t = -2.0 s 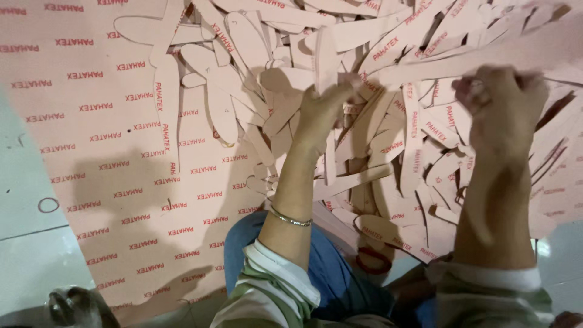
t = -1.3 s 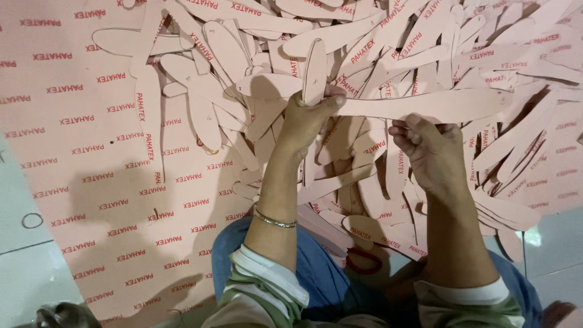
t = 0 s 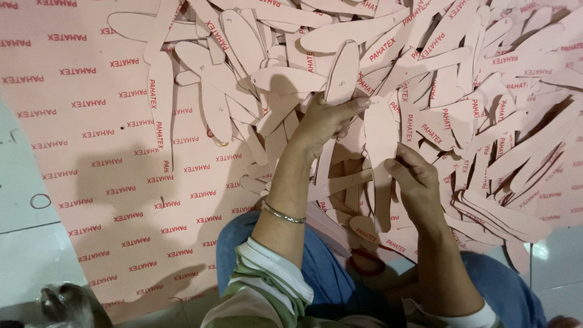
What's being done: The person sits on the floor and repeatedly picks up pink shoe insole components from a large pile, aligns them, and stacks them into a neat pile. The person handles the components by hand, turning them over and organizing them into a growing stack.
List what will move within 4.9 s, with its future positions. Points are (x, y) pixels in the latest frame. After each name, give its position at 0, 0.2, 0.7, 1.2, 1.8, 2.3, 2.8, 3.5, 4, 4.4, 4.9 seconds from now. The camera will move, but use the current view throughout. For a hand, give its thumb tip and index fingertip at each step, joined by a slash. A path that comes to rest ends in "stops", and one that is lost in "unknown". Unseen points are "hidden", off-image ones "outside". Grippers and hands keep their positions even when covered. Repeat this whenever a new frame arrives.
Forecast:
stack of pink insoles: (334, 109) (334, 109) (335, 112) (334, 115) (334, 116) (335, 116) (327, 106) (305, 104) (310, 104) (362, 125) (361, 120)
pink insole piece: (382, 155) (380, 155) (374, 150) (369, 151) (368, 151) (371, 158) (366, 148) hidden hidden hidden hidden
pink insole piece: hidden hidden hidden hidden hidden hidden hidden hidden (420, 127) (424, 131) (428, 136)
left hand: (373, 97)/(370, 100) (375, 95)/(371, 100) (375, 89)/(375, 97) (373, 88)/(372, 96) (368, 91)/(368, 100) (380, 94)/(380, 99) (363, 74)/(336, 85) (323, 57)/(328, 54) (331, 64)/(335, 61) (408, 119)/(407, 113) (405, 120)/(401, 108)
right hand: (388, 160)/(378, 152) (385, 155)/(379, 155) (373, 146)/(368, 132) (365, 141)/(361, 129) (363, 141)/(358, 127) (372, 155)/(363, 140) (370, 158)/(367, 137) (442, 113)/(446, 95) (428, 180)/(430, 164) (416, 179)/(420, 158) (414, 176)/(414, 157)

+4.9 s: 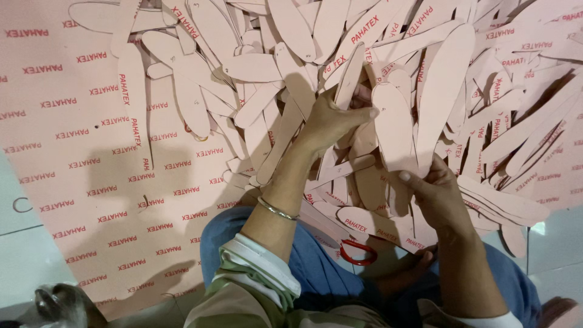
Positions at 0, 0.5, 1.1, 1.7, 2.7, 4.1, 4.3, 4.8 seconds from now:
stack of pink insoles: (339, 109) (327, 100) (323, 99) (315, 93) (273, 86) (231, 89) (219, 87) (233, 87)
pink insole piece: (395, 141) (377, 130) (375, 132) (370, 126) hidden hidden hidden hidden
pink insole piece: (410, 124) (415, 130) (413, 132) (449, 123) (483, 82) hidden hidden hidden
long pink insole piece: (440, 100) (459, 93) (458, 93) (504, 79) hidden hidden hidden hidden
bunch of loose pink insoles: hidden hidden hidden hidden (392, 56) (452, 126) (397, 93) (397, 90)
left hand: (384, 108)/(381, 94) (372, 92)/(368, 85) (367, 91)/(363, 82) (357, 80)/(349, 72) (292, 49)/(279, 29) (236, 56)/(222, 33) (224, 54)/(207, 34) (237, 52)/(229, 34)
right hand: (398, 166)/(398, 146) (416, 157)/(413, 148) (417, 157)/(414, 141) (457, 145)/(456, 133) (368, 121)/(338, 47) (454, 29)/(439, 9) (467, 57)/(457, 34) (471, 311)/(454, 285)

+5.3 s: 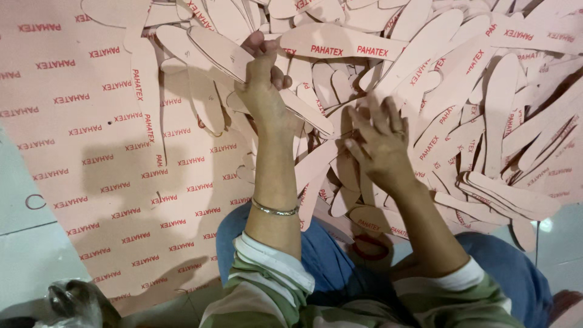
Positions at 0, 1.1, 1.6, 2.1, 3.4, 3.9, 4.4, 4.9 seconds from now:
stack of pink insoles: (260, 80) (265, 80) (321, 85) (309, 78) (366, 111) (347, 99) (345, 99) (285, 71)
pink insole piece: hidden (348, 30) (386, 96) (378, 82) (384, 138) (385, 107) (384, 112) (389, 140)
left hand: (270, 43)/(264, 26) (275, 42)/(268, 27) (364, 77)/(358, 74) (344, 61)/(339, 61) (392, 123)/(393, 115) (385, 94)/(379, 90) (389, 93)/(388, 86) (314, 43)/(317, 37)
right hand: (343, 137)/(346, 101) (363, 43)/(360, 29) (403, 122)/(398, 117) (422, 114)/(412, 107) (414, 111)/(417, 102) (394, 106)/(393, 97) (393, 102)/(393, 91) (404, 119)/(413, 98)

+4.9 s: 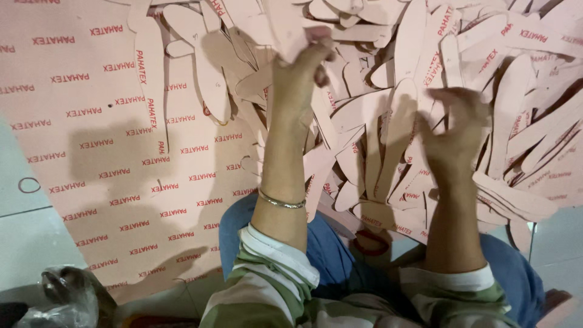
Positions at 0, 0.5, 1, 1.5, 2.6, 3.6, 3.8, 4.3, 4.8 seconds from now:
stack of pink insoles: (301, 59) (275, 58) (254, 59) (260, 60) (348, 81) (347, 82) (340, 78) (335, 79) (343, 83)
pink insole piece: hidden hidden hidden hidden (492, 116) (395, 97) (404, 88) (375, 69) (395, 95)
left hand: (334, 31)/(336, 26) (296, 32)/(292, 22) (272, 34)/(266, 21) (275, 35)/(272, 22) (317, 28)/(386, 68) (327, 35)/(378, 73) (312, 36)/(369, 59) (304, 34)/(359, 53) (323, 37)/(380, 57)
right hand: (416, 116)/(428, 95) (365, 124)/(360, 88) (520, 83)/(532, 75) (386, 133)/(420, 116) (538, 105)/(548, 102) (455, 66)/(471, 46) (473, 89)/(497, 57) (435, 105)/(427, 109) (473, 94)/(484, 97)

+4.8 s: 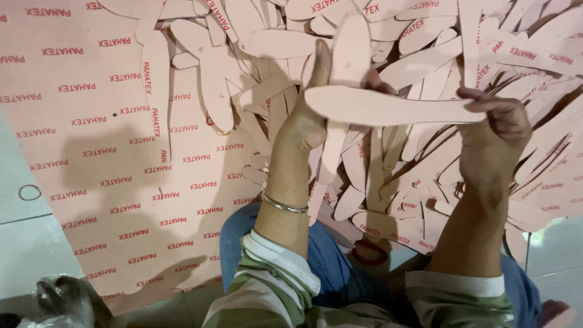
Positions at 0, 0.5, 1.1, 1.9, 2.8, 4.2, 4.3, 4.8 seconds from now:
stack of pink insoles: (344, 96) (367, 107) (348, 86) (353, 91) (369, 118) (353, 99) (354, 99) (359, 99)
pink insole piece: (394, 108) (383, 125) (375, 90) (360, 93) hidden hidden hidden hidden
left hand: (326, 53)/(379, 72) (400, 124)/(395, 108) (382, 77)/(369, 68) (367, 68)/(382, 89) (383, 74)/(403, 64) (369, 66)/(379, 83) (366, 58)/(381, 82) (338, 47)/(386, 87)
right hand: (467, 108)/(478, 110) (456, 88)/(475, 63) (382, 129)/(384, 111) (355, 140)/(383, 99) (397, 98)/(418, 78) (405, 143)/(393, 121) (398, 153)/(389, 132) (528, 117)/(538, 113)

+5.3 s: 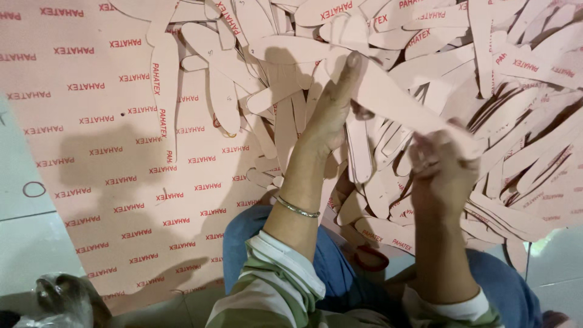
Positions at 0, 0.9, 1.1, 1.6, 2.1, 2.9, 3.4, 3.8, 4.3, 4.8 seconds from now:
stack of pink insoles: (353, 98) (365, 100) (369, 98) (379, 108) (380, 109) (346, 91) (357, 90) (381, 102) (394, 119) (390, 114)
pink insole piece: (401, 105) (369, 100) hidden hidden hidden hidden hidden hidden hidden hidden
pink insole piece: hidden hidden hidden hidden hidden hidden hidden (476, 127) (430, 149) (425, 139)
pink insole piece with red print: hidden hidden hidden hidden hidden hidden hidden hidden (437, 171) (468, 135)
left hand: (354, 55)/(384, 76) (381, 69)/(397, 77) (384, 73)/(400, 71) (388, 79)/(406, 71) (381, 79)/(405, 75) (378, 69)/(375, 70) (389, 90)/(391, 73) (416, 103)/(401, 98) (431, 128)/(416, 119) (434, 126)/(414, 107)
right hand: (442, 138)/(447, 126) (356, 152)/(378, 119) (357, 152)/(374, 124) (372, 152)/(377, 134) (371, 152)/(378, 134) (397, 115)/(433, 88) (397, 177)/(406, 154) (436, 168)/(432, 163) (435, 179)/(418, 170) (473, 170)/(464, 151)

